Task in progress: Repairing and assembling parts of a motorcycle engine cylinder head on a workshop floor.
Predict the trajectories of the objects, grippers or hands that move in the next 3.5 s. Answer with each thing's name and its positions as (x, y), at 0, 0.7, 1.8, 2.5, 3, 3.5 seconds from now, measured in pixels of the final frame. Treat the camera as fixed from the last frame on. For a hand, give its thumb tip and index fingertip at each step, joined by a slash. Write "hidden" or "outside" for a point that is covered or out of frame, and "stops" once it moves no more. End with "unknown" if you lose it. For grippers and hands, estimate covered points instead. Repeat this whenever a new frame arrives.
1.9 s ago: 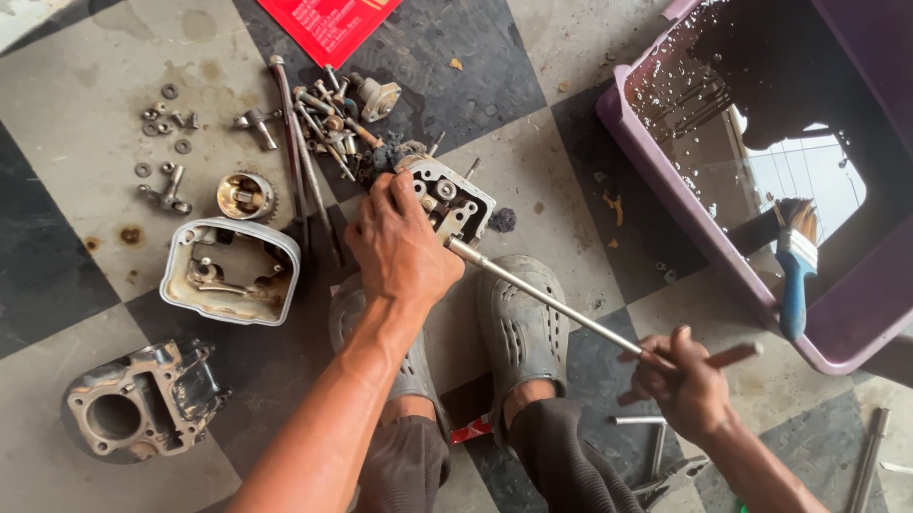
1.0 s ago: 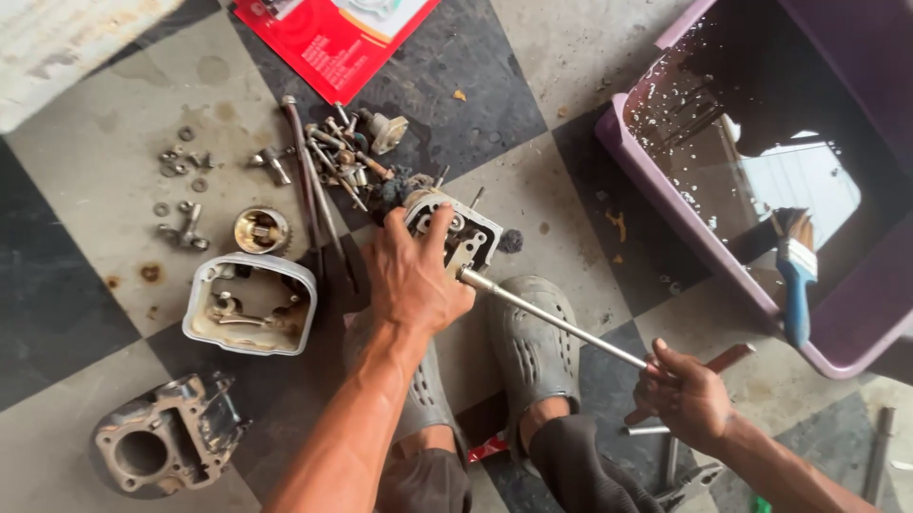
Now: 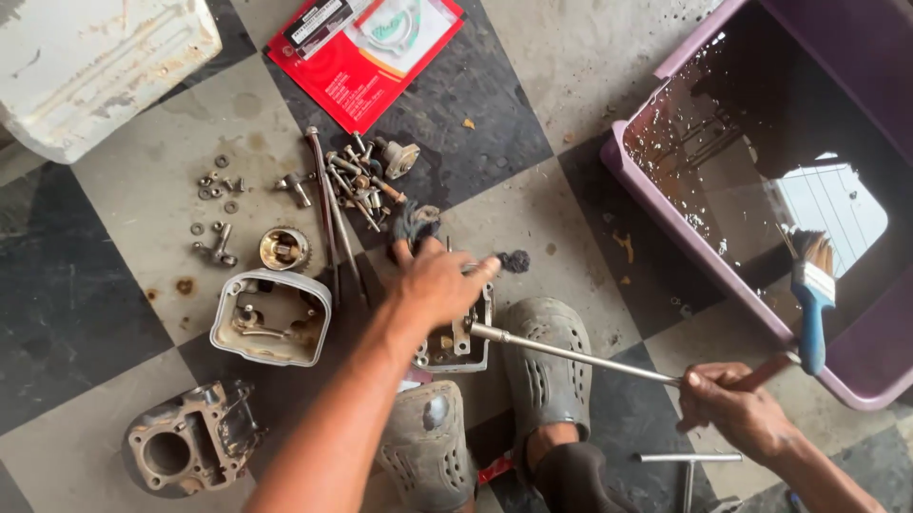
aluminium engine cylinder head: (454, 322) (456, 344) (457, 349) (455, 362) (451, 334) (467, 313)
long T-handle socket wrench: (599, 362) (603, 371) (588, 365) (584, 378) (688, 449) (688, 449)
left hand: (493, 268)/(468, 251) (493, 324)/(466, 297) (488, 307)/(457, 304) (487, 309)/(458, 314) (493, 333)/(403, 239) (490, 318)/(441, 217)
right hand: (691, 370)/(697, 407) (670, 381)/(669, 379) (690, 335)/(692, 365) (705, 375)/(693, 366) unknown

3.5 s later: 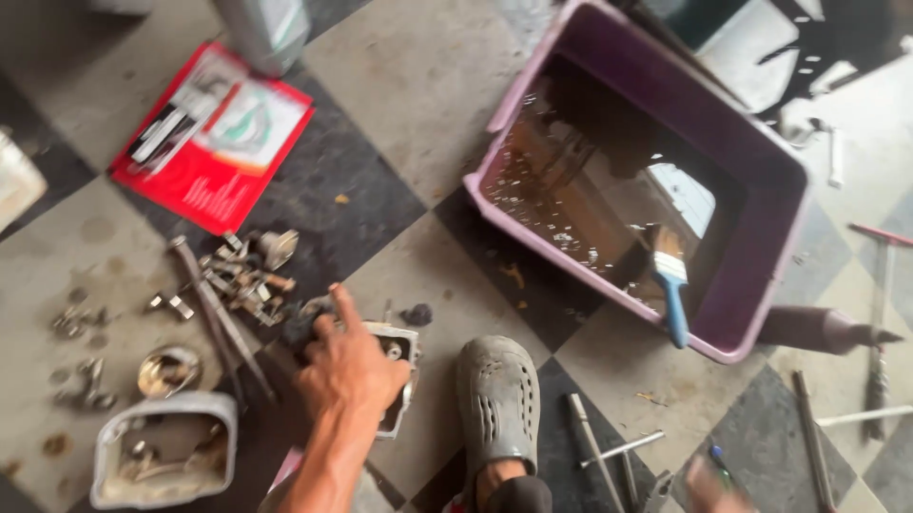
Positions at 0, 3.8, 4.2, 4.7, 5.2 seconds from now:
aluminium engine cylinder head: (378, 373) (356, 370) stops
left hand: (404, 370)/(330, 284) outside/(172, 432) (434, 420)/(331, 341) outside/(16, 241) (87, 356)/(248, 198)

